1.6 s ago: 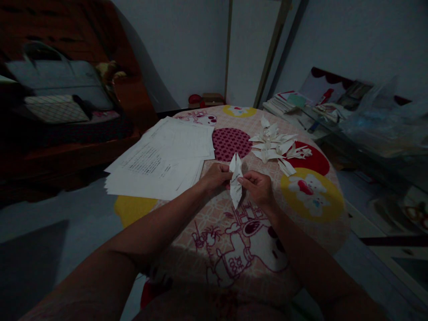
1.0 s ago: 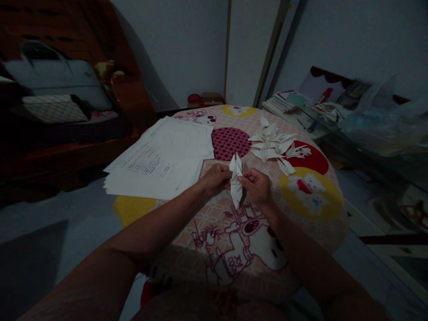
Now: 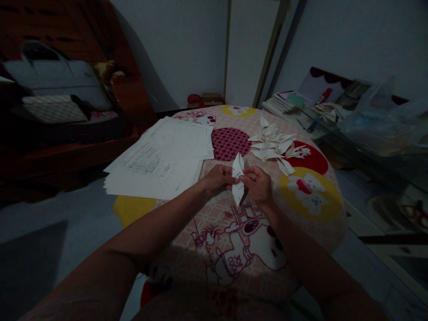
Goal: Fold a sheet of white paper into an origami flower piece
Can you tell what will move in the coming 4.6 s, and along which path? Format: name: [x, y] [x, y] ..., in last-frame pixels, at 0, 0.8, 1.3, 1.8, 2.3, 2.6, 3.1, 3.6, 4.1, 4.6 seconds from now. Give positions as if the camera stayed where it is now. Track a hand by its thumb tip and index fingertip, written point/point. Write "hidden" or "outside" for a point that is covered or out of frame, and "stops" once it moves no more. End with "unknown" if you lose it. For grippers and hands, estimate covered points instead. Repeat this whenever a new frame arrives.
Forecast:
right hand: [240, 176]/[243, 174] [238, 178]/[241, 185] [238, 179]/[242, 186] [240, 181]/[243, 188] [240, 182]/[242, 189] [239, 181]/[242, 188] [239, 179]/[242, 186] stops

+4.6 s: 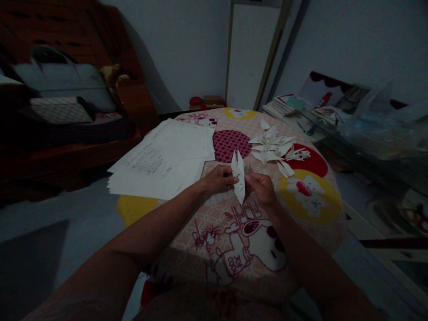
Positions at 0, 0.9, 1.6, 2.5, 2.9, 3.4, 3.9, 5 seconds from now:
left hand: [241, 182]/[236, 184] [242, 181]/[236, 181] [242, 178]/[232, 176] [241, 179]/[236, 176] [243, 179]/[240, 174] [244, 180]/[242, 171] [242, 178]/[241, 170] [243, 177]/[236, 176]

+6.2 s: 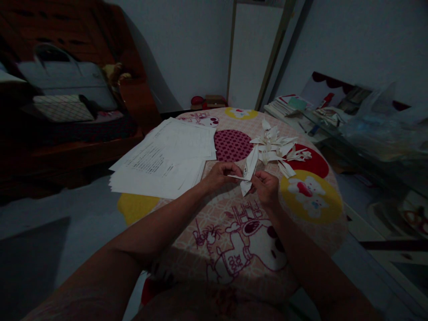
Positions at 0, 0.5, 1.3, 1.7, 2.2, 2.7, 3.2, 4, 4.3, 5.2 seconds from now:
left hand: [242, 182]/[239, 178] [242, 180]/[240, 176] [243, 175]/[241, 168] [241, 171]/[240, 170] [241, 174]/[238, 174] [246, 180]/[244, 168] [245, 178]/[247, 171] [240, 174]/[238, 177] [241, 174]/[240, 178] [243, 176]/[240, 177]

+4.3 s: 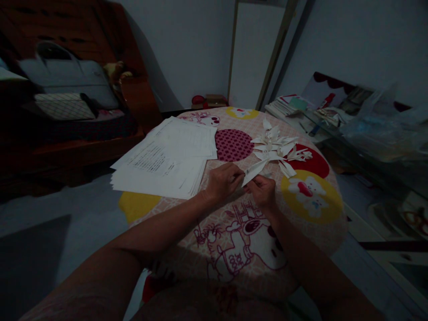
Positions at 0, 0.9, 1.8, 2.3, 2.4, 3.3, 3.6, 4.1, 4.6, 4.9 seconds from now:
white folded origami paper: [253, 172] [251, 171] [246, 175] [246, 175] [245, 175] [244, 172] [245, 172] [243, 176] [235, 169] [233, 168]
left hand: [242, 174]/[240, 177] [244, 175]/[241, 177] [246, 177]/[239, 179] [248, 176]/[238, 178] [248, 175]/[238, 179] [246, 174]/[236, 176] [248, 175]/[239, 177] [249, 178]/[238, 182] [239, 166]/[233, 171] [237, 165]/[231, 167]
right hand: [246, 181]/[246, 188] [246, 180]/[246, 185] [245, 179]/[252, 189] [245, 178]/[252, 189] [246, 177]/[250, 186] [244, 179]/[247, 181] [248, 176]/[249, 179] [247, 176]/[247, 183] [237, 185]/[241, 190] [242, 178]/[242, 187]

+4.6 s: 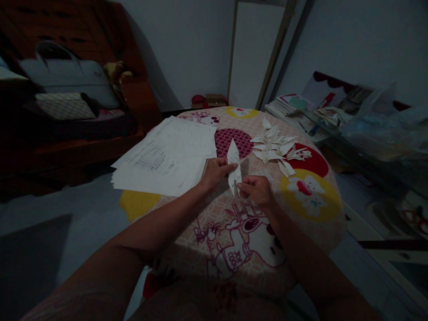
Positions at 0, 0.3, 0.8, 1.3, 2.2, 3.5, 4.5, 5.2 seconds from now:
white folded origami paper: [234, 168] [232, 167] [236, 171] [233, 167] [234, 166] [259, 173] stops
right hand: [236, 184]/[241, 189] [242, 176]/[242, 186] [238, 183]/[239, 190] [238, 180]/[237, 190] [242, 174]/[242, 185] [257, 171]/[259, 176] [255, 170]/[255, 175] [259, 168]/[258, 174]

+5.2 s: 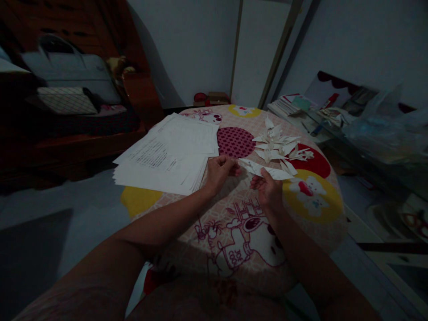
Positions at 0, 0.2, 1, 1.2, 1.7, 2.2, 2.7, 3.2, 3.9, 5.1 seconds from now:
white folded origami paper: [263, 171] [265, 171] [265, 172] [265, 171] [265, 171] [272, 171] [264, 173] [266, 172] [250, 178] [244, 180]
left hand: [237, 160]/[237, 166] [243, 162]/[243, 168] [242, 165]/[241, 170] [246, 168]/[242, 172] [249, 172]/[246, 174] [241, 162]/[241, 173] [248, 175]/[244, 178] [239, 171]/[234, 174] [248, 182]/[246, 173] [248, 173]/[240, 175]
right hand: [261, 167]/[260, 173] [261, 168]/[259, 173] [261, 169]/[260, 174] [261, 169]/[260, 174] [261, 169]/[260, 175] [269, 169]/[268, 173] [256, 172]/[256, 178] [263, 168]/[264, 176] [251, 174]/[253, 184] [250, 174]/[251, 183]

